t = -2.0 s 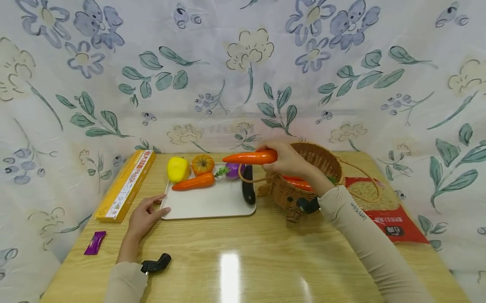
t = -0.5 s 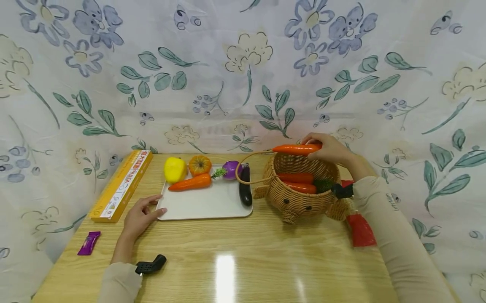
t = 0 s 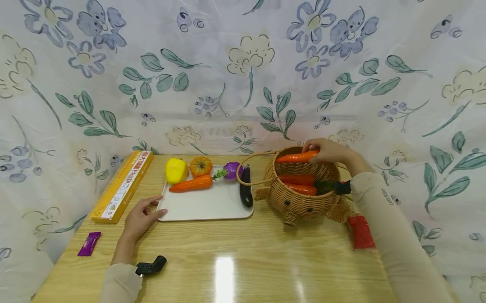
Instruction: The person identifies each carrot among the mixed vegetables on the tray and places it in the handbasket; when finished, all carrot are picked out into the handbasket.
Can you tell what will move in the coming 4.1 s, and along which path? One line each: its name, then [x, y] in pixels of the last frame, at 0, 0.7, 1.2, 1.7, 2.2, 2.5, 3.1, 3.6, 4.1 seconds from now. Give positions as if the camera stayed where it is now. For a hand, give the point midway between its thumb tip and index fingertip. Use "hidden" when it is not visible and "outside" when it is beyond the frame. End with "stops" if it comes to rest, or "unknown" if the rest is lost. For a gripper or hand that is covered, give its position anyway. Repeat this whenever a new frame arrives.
orange carrot: [298, 157] [293, 166] [293, 167] [294, 169] stops
right hand: [301, 159] [292, 166] [291, 168] [294, 169] [292, 169] [293, 166] [283, 157] [247, 156] [210, 177]

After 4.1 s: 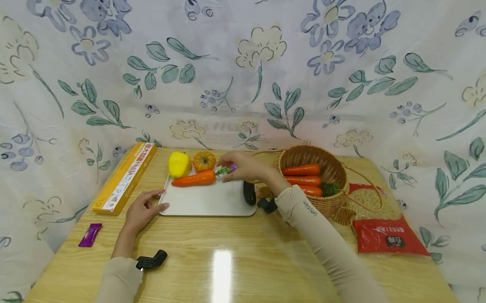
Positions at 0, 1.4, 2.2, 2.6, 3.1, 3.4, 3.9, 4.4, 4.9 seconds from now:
orange carrot: [196, 179] [191, 185] [194, 180] [216, 155] [273, 139] [291, 142] [308, 148] [308, 155] [301, 161]
right hand: [214, 174] [196, 187] [199, 183] [224, 159] [277, 143] [296, 145] [314, 150] [315, 156] [304, 162]

